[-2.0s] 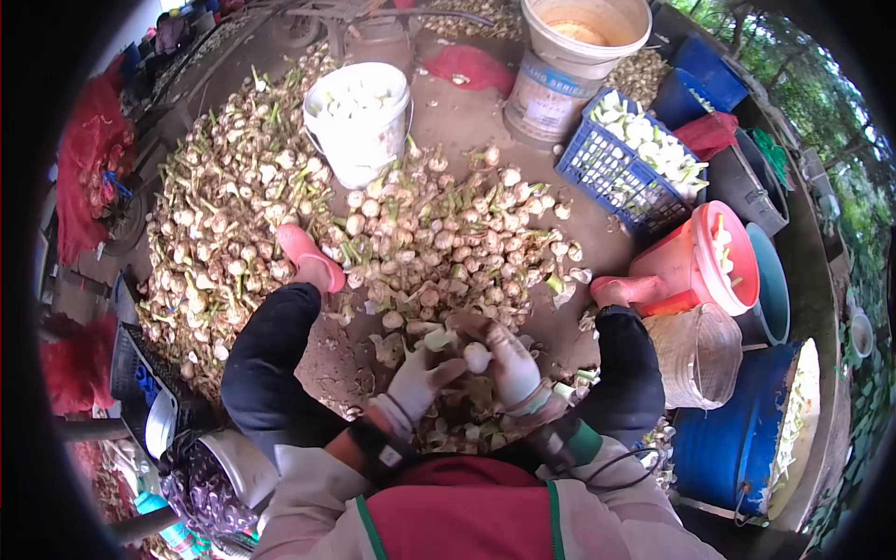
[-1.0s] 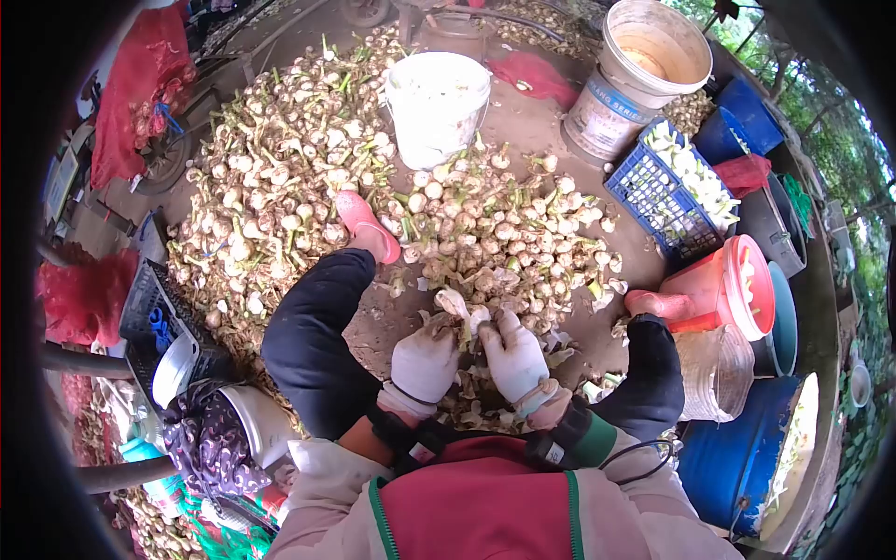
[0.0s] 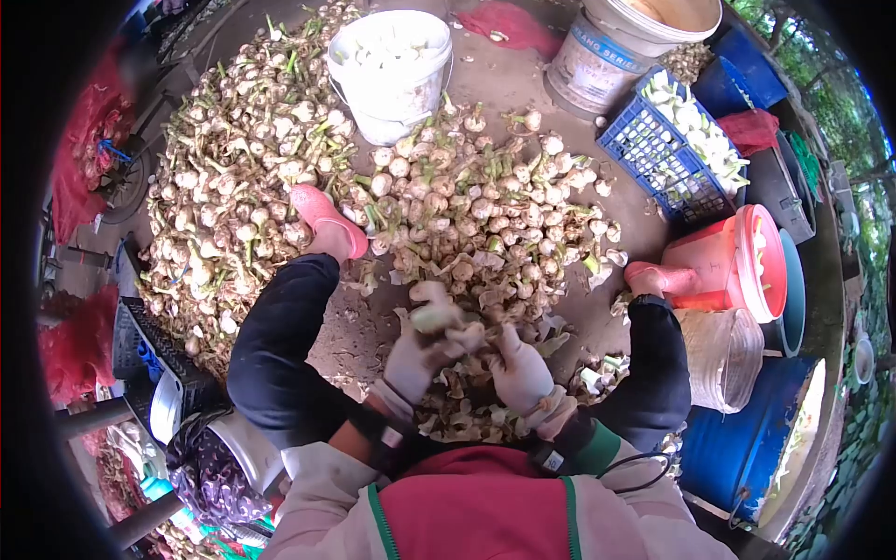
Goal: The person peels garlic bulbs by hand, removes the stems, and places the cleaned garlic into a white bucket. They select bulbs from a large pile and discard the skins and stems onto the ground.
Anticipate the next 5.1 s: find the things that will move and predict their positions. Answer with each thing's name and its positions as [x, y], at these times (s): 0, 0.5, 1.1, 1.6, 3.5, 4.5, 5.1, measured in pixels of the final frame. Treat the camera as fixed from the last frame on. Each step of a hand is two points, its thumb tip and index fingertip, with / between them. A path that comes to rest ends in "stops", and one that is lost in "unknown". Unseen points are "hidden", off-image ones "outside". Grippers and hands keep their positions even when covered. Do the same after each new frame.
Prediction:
garlic bulb: [469, 336] [447, 282] hidden hidden hidden hidden hidden
garlic bulb: hidden hidden [447, 315] [441, 332] [696, 345] hidden hidden
left hand: [452, 334]/[454, 316] [404, 290]/[410, 286] [454, 317]/[453, 318] [426, 304]/[444, 312] [467, 359]/[469, 347] [440, 316]/[462, 324] [447, 336]/[464, 332]
right hand: [492, 352]/[492, 325] [457, 287]/[446, 260] [441, 227]/[433, 215] [454, 343]/[466, 348] [697, 363]/[700, 359] [483, 357]/[492, 358] [527, 416]/[543, 416]

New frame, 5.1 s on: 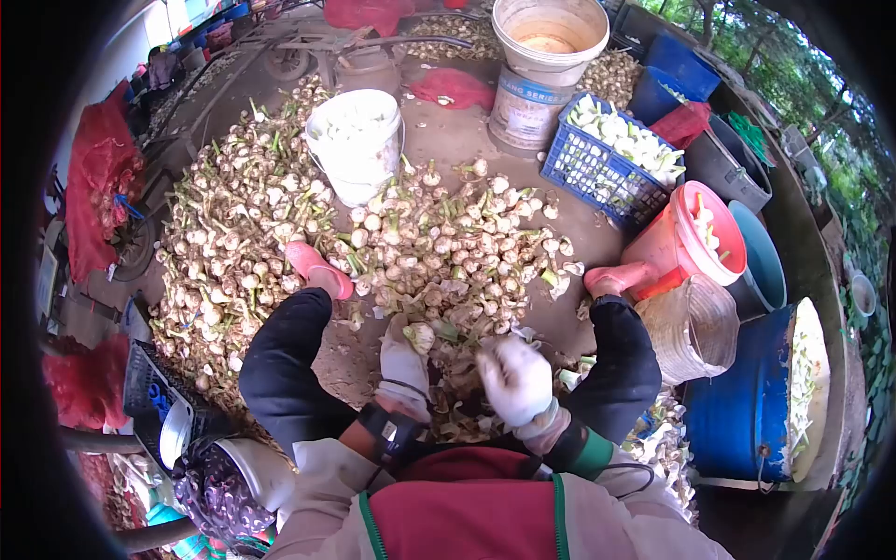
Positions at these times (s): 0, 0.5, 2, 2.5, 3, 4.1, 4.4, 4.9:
garlic bulb: [419, 336] [484, 342] [481, 336] [487, 341] [472, 357] hidden hidden hidden
garlic bulb: hidden hidden hidden hidden hidden [417, 340] [413, 346] [464, 335]
left hand: [410, 324]/[425, 322] [465, 337]/[468, 347] [454, 347]/[457, 346] [478, 350]/[473, 332] [462, 350]/[468, 338] [415, 343]/[425, 342] [409, 339]/[414, 332] [456, 337]/[459, 324]
right hand: [471, 362]/[486, 362] [488, 356]/[490, 328] [490, 312]/[477, 317] [503, 329]/[501, 314] [479, 373]/[479, 336] [421, 331]/[424, 325] [423, 344]/[437, 351] [466, 348]/[474, 324]

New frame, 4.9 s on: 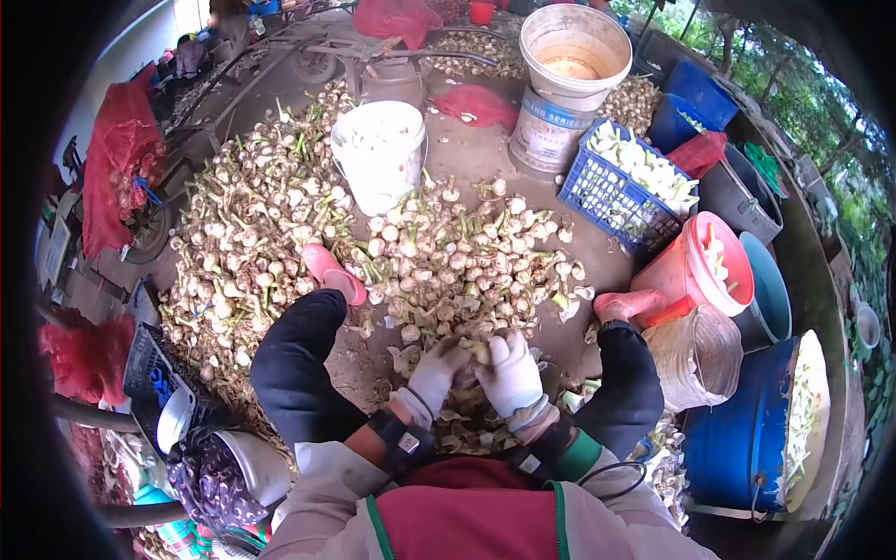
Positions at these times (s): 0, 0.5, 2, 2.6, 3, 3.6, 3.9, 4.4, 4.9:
garlic bulb: [476, 350] [476, 345] [387, 179] hidden hidden hidden hidden hidden hidden
garlic bulb: hidden hidden hidden [403, 322] [403, 339] [499, 344] [491, 343] [602, 322] hidden
left hand: [468, 351]/[472, 339] [473, 358]/[475, 359] [405, 330]/[411, 339] [395, 323]/[416, 319] [396, 325]/[413, 324] [485, 341]/[492, 343] [490, 373]/[493, 361] [465, 413]/[461, 406] [510, 387]/[514, 389]
right hand: [476, 363]/[486, 340] [492, 342]/[488, 330] [393, 204]/[396, 193] [406, 322]/[411, 311] [438, 353]/[447, 359] [507, 352]/[508, 333] [488, 344]/[480, 337] [603, 316]/[592, 310] [617, 324]/[612, 319]

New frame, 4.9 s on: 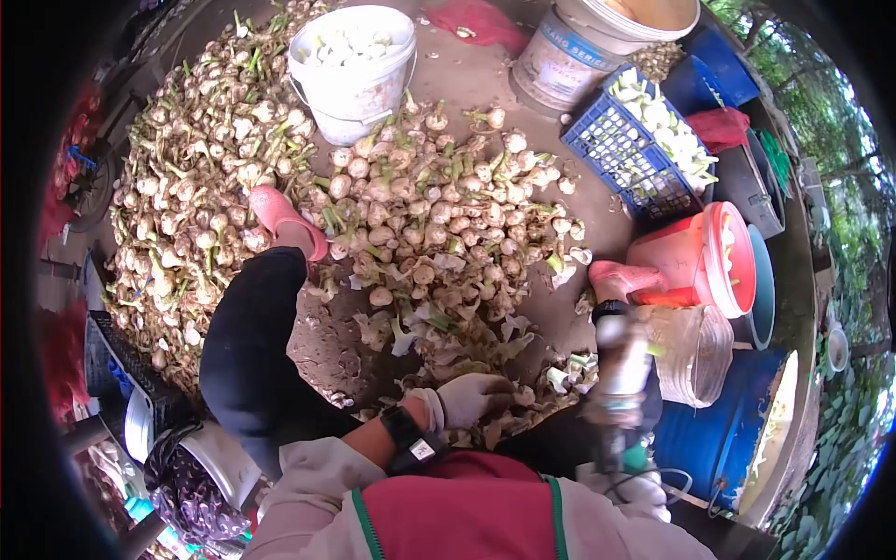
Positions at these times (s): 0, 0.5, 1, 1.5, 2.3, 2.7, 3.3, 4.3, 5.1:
garlic bulb: hidden [468, 365] [434, 339] [480, 384] [506, 369] [447, 341] [381, 139] hidden hidden
garlic bulb: hidden hidden hidden hidden hidden hidden hidden [391, 355] [493, 361]
left hand: [510, 402]/[511, 395] [469, 370]/[465, 365] [424, 312]/[445, 326] [475, 362]/[490, 343] [458, 382]/[474, 369] [439, 354]/[445, 334] [431, 383]/[430, 378] [378, 330]/[390, 327] [502, 387]/[512, 373]
right hand: [636, 334]/[629, 323] [496, 280]/[491, 261] [474, 339]/[479, 332] [489, 409]/[505, 377] [531, 345]/[495, 342] [464, 360]/[462, 351] [401, 181]/[407, 170] [442, 394]/[455, 396] [525, 376]/[513, 346]

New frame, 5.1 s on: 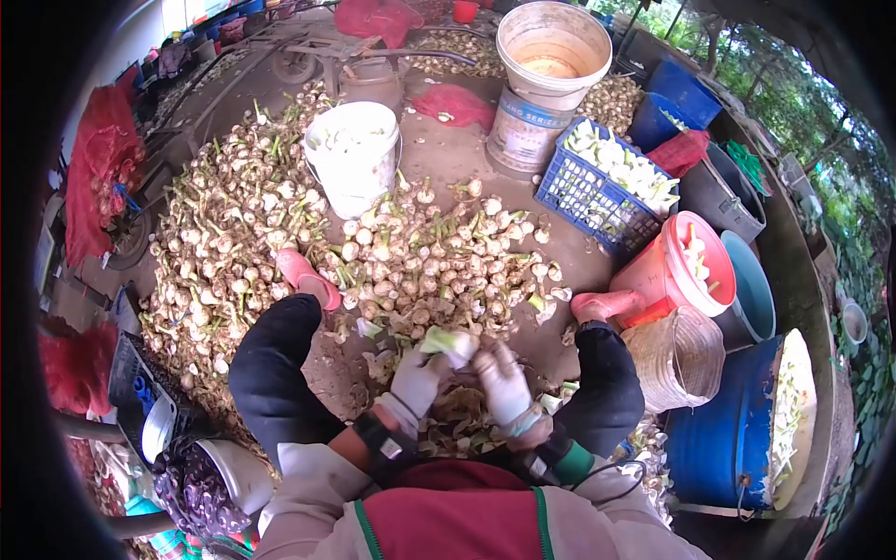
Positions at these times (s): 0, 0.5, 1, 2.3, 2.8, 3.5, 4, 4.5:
garlic bulb: [455, 346] [460, 370] [507, 353] hidden hidden hidden hidden hidden
garlic bulb: hidden hidden hidden [430, 353] [457, 357] [473, 353] [469, 348] [415, 268]
left hand: [462, 365]/[472, 356] [438, 365]/[436, 354] [431, 360]/[427, 354] [422, 334]/[432, 337] [453, 350]/[465, 339] [452, 360]/[456, 349] [439, 343]/[425, 324] [449, 366]/[453, 366]
right hand: [481, 355]/[473, 338] [472, 346]/[460, 335] [539, 337]/[521, 335] [443, 351]/[457, 361] [455, 377]/[469, 345] [481, 360]/[479, 346] [481, 331]/[457, 326] [416, 265]/[414, 262]

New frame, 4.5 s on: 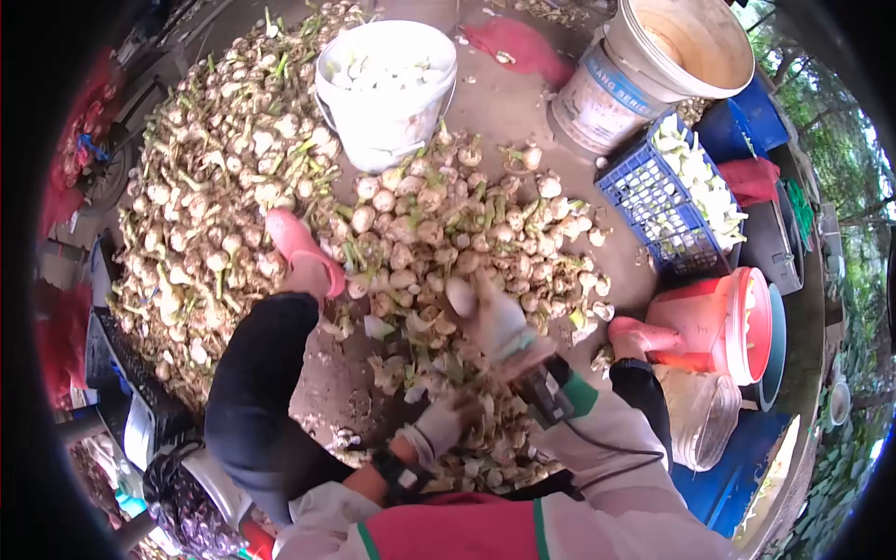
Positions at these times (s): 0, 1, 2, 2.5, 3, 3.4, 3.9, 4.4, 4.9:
garlic bulb: hidden [454, 414] [533, 441] [513, 457] [530, 428] [673, 339] hidden hidden hidden
garlic bulb: hidden hidden hidden hidden hidden hidden [468, 400] [457, 430] [494, 449]
left hand: [481, 416]/[484, 413] [440, 386]/[454, 383] [538, 477]/[539, 461] [501, 454]/[516, 435] [452, 405]/[459, 407] [487, 447]/[474, 432] [471, 389]/[475, 394] [411, 382]/[433, 384] [483, 441]/[492, 436]
right hand: [464, 297]/[458, 281] [482, 429]/[488, 432] [561, 446]/[551, 426] [532, 445]/[528, 427] [555, 421]/[533, 408] [658, 319]/[662, 326] [529, 340]/[535, 329] [483, 481]/[497, 479] [509, 464]/[519, 453]

